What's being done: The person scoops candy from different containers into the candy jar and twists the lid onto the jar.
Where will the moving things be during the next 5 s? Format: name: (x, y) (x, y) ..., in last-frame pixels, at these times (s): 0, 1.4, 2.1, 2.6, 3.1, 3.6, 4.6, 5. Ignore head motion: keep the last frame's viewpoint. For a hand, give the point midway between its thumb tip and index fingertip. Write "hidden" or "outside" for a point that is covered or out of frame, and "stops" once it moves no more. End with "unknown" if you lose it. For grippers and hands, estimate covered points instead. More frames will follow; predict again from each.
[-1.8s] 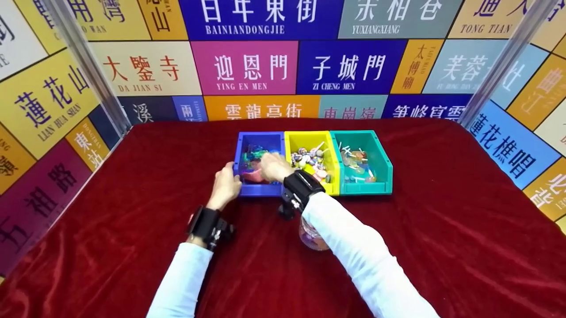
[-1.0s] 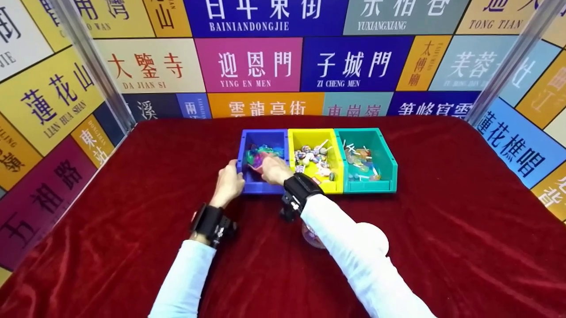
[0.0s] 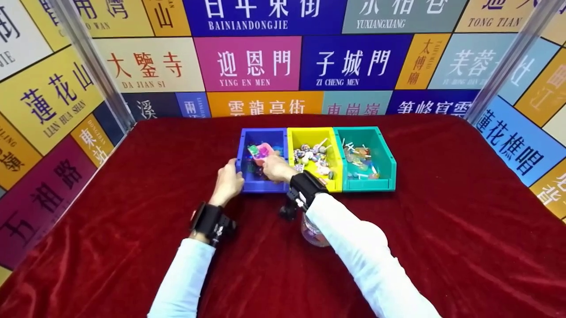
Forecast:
pink plastic scoop: (263, 155) (299, 146) (327, 178) (344, 198) (348, 203) stops
left hand: (245, 162) (266, 148) (303, 177) (318, 201) (326, 213) stops
right hand: (271, 165) (317, 155) (355, 183) (372, 200) stops

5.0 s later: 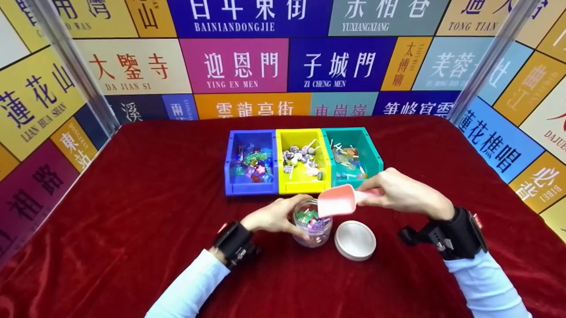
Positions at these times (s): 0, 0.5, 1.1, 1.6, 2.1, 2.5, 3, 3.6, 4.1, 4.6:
pink plastic scoop: (339, 201) (335, 186) (316, 165) (310, 167) (311, 169) (310, 170) (307, 167) (304, 164) stops
left hand: (316, 213) (311, 204) (255, 158) (235, 158) (234, 162) stops
right hand: (362, 199) (359, 184) (339, 162) (328, 153) (323, 151) (320, 157) (314, 161) (319, 164) (314, 159) (304, 159)

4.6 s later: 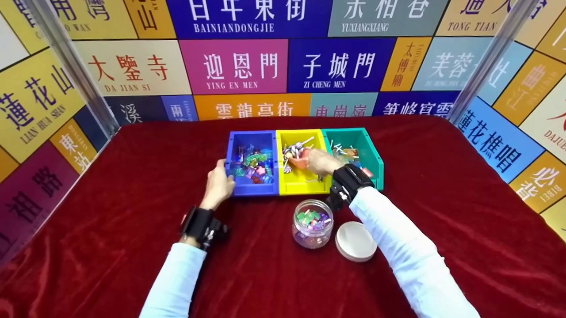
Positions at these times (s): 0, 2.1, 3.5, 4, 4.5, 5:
pink plastic scoop: (302, 161) hidden (301, 160) (308, 157) (320, 160) (333, 184)

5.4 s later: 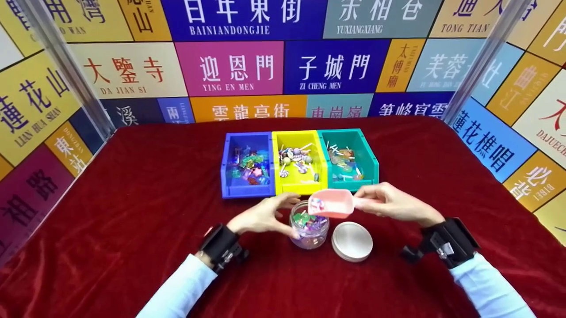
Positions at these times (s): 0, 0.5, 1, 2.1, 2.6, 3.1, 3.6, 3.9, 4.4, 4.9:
pink plastic scoop: (333, 203) (333, 208) (331, 208) (333, 205) (348, 174) (360, 165) (359, 167) (359, 167) (355, 171) (353, 165)
left hand: (305, 210) (311, 217) (311, 217) (311, 218) (295, 196) (240, 161) (230, 163) stops
right hand: (361, 203) (359, 206) (354, 207) (357, 205) (370, 176) (376, 160) (374, 162) (371, 161) (369, 156) (370, 153)

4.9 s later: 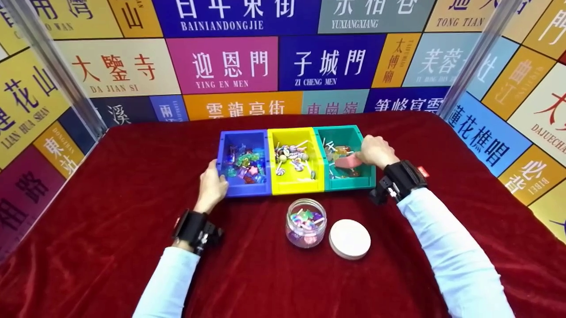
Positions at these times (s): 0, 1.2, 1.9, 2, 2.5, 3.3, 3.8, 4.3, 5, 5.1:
pink plastic scoop: (349, 162) (338, 156) (337, 156) (337, 156) (338, 155) (339, 150) (347, 151) (349, 159) (334, 191) (333, 197)
left hand: (225, 164) (225, 163) (226, 164) (226, 164) (226, 164) (227, 159) (254, 155) (292, 187) (306, 212) (307, 213)
right hand: (367, 149) (352, 159) (349, 160) (350, 160) (351, 160) (354, 156) (363, 158) (368, 169) (359, 196) (360, 201)

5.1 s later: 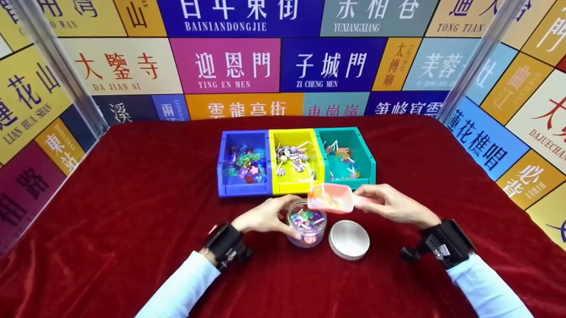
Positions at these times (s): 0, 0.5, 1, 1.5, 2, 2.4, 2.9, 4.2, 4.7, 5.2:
pink plastic scoop: (333, 198) (334, 208) (334, 205) (331, 202) (334, 199) (335, 199) (355, 162) (347, 170) stops
right hand: (360, 201) (358, 206) (357, 203) (358, 204) (356, 201) (359, 199) (374, 168) (361, 176) (349, 209) (341, 238)

